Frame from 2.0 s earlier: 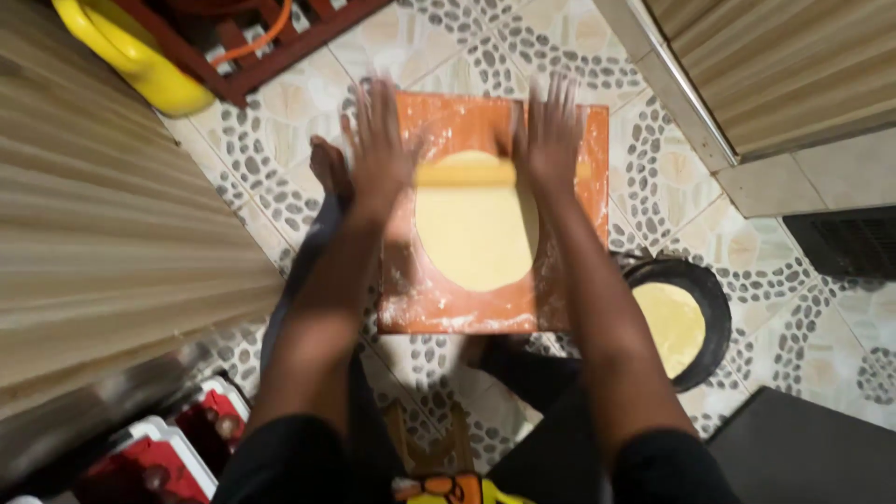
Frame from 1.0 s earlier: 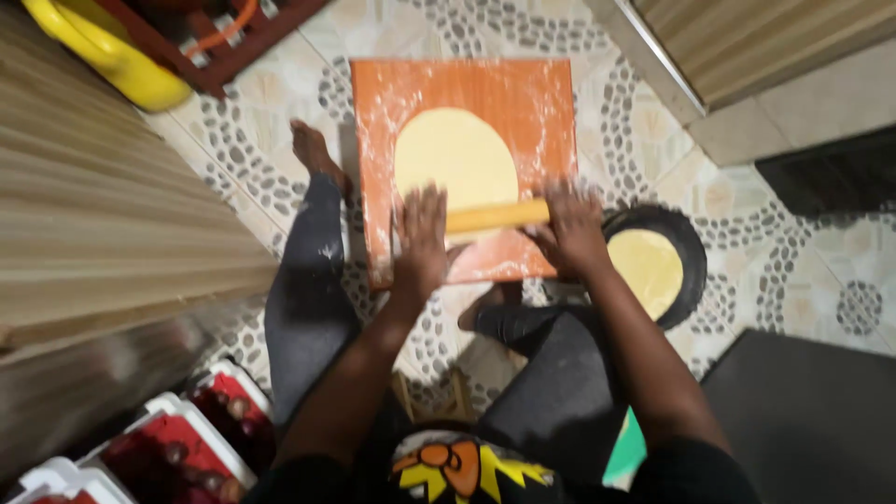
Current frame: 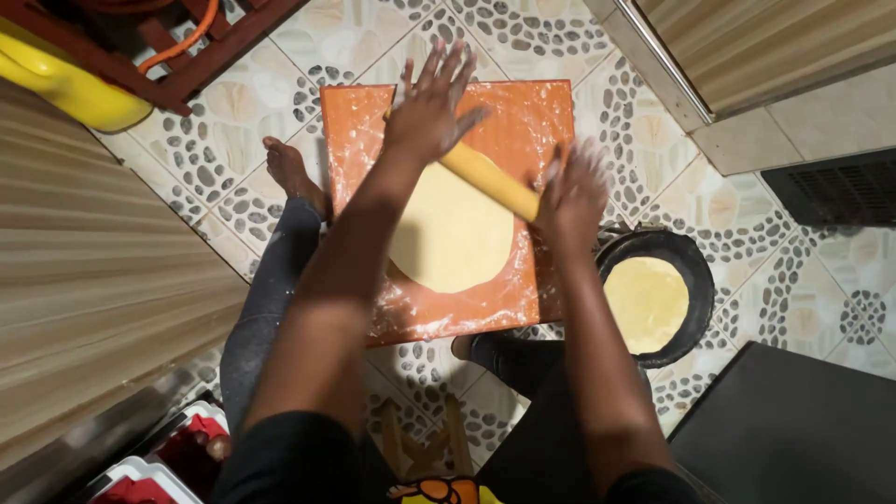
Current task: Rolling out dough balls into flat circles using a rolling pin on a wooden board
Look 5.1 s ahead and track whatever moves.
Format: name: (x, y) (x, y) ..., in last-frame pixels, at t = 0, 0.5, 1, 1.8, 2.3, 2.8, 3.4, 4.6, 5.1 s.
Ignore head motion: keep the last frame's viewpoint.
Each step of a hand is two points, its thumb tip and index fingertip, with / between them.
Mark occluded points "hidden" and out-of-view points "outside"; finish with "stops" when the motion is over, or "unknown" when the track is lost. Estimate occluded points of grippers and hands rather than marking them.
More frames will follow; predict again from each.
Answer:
wooden rolling pin: (483, 174) (449, 263) (439, 226) (441, 227) (457, 255) (451, 261) (484, 195) (441, 277) (428, 294)
cooked round flatbread: (644, 304) (644, 304) (644, 304) (644, 304) (644, 304) (644, 304) (644, 304) (624, 288) (630, 298)
left hand: (487, 111)/(469, 55) (411, 280)/(397, 224) (414, 279)/(370, 236) (456, 299)/(426, 249) (428, 273)/(403, 231) (431, 253)/(427, 198) (469, 154)/(466, 112) (421, 293)/(410, 255) (399, 321)/(383, 285)
right hand: (554, 172)/(579, 143) (486, 300)/(520, 268) (488, 207)/(485, 168) (510, 213)/(509, 166) (497, 262)/(513, 221) (497, 277)/(528, 252) (551, 191)/(554, 179) (577, 303)/(608, 289) (680, 313)/(668, 311)

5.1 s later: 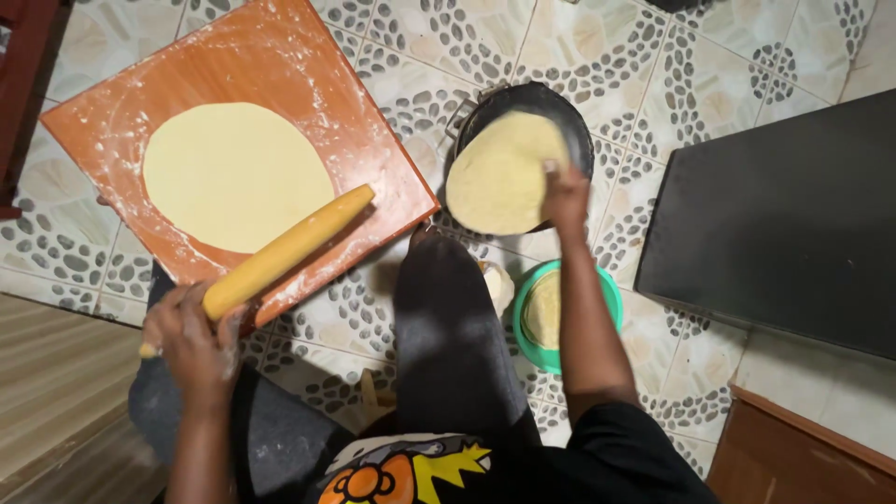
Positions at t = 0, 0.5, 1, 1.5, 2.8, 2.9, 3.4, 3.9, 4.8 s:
wooden rolling pin: (263, 269) (187, 271) (181, 259) (222, 272) (327, 237) (287, 184) (262, 153) (281, 132) (179, 145)
cooked round flatbread: (507, 174) (528, 145) (546, 143) (521, 159) (514, 166) stops
left hand: (240, 307)/(209, 283) (185, 329)/(144, 317) (187, 319)/(150, 309) (250, 363)/(251, 349) (272, 251)/(256, 240) (207, 230)/(160, 228) (103, 192)/(54, 204) (81, 194)/(41, 200) (81, 194)/(41, 197)
right hand: (548, 163)/(544, 167) (507, 122)/(533, 109) (511, 135)/(530, 108) (483, 143)/(501, 107) (348, 259)/(336, 240) (309, 233)/(329, 204) (272, 163)/(263, 127) (275, 145)/(290, 95) (182, 141)/(149, 102)

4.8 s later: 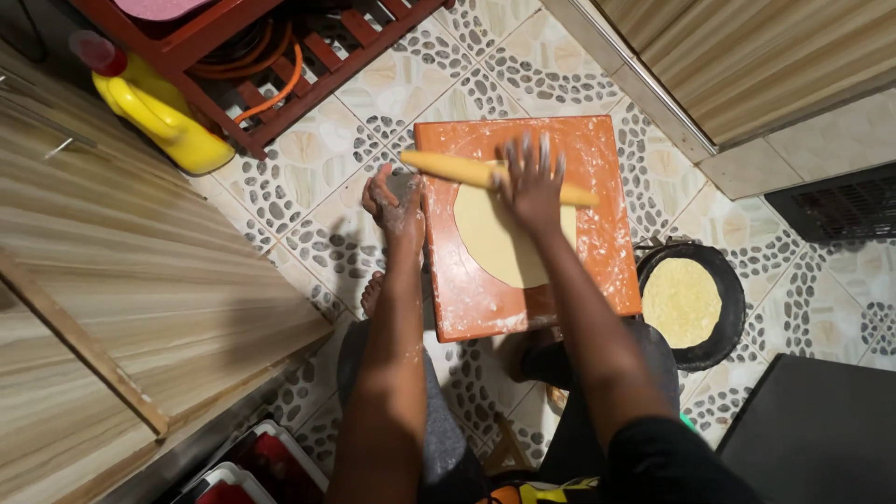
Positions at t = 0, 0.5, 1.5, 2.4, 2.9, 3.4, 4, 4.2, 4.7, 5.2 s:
wooden rolling pin: (498, 178) (497, 185) (566, 213) (478, 270) (473, 230) (483, 196) (482, 190) (485, 187) (483, 197) (458, 203)
cooked round flatbread: (680, 302) (680, 302) (680, 302) (680, 302) (682, 299) (718, 325) (688, 292) (672, 307) (668, 325) (687, 385)
left hand: (419, 178)/(390, 167) (417, 177)/(388, 167) (417, 183)/(395, 174) (479, 290)/(484, 288) (475, 255)/(482, 252) (489, 219)/(486, 207) (488, 225)/(485, 216) (490, 224)/(485, 216) (489, 228)/(482, 224) (462, 227)/(465, 224)
right hand: (499, 176)/(507, 145) (487, 179)/(501, 148) (565, 242)/(562, 233) (646, 345)/(651, 323) (673, 299)/(684, 290) (680, 297)/(710, 295) (659, 276)/(684, 268) (640, 308)/(648, 286) (644, 361)/(646, 328) (706, 396)/(712, 379)

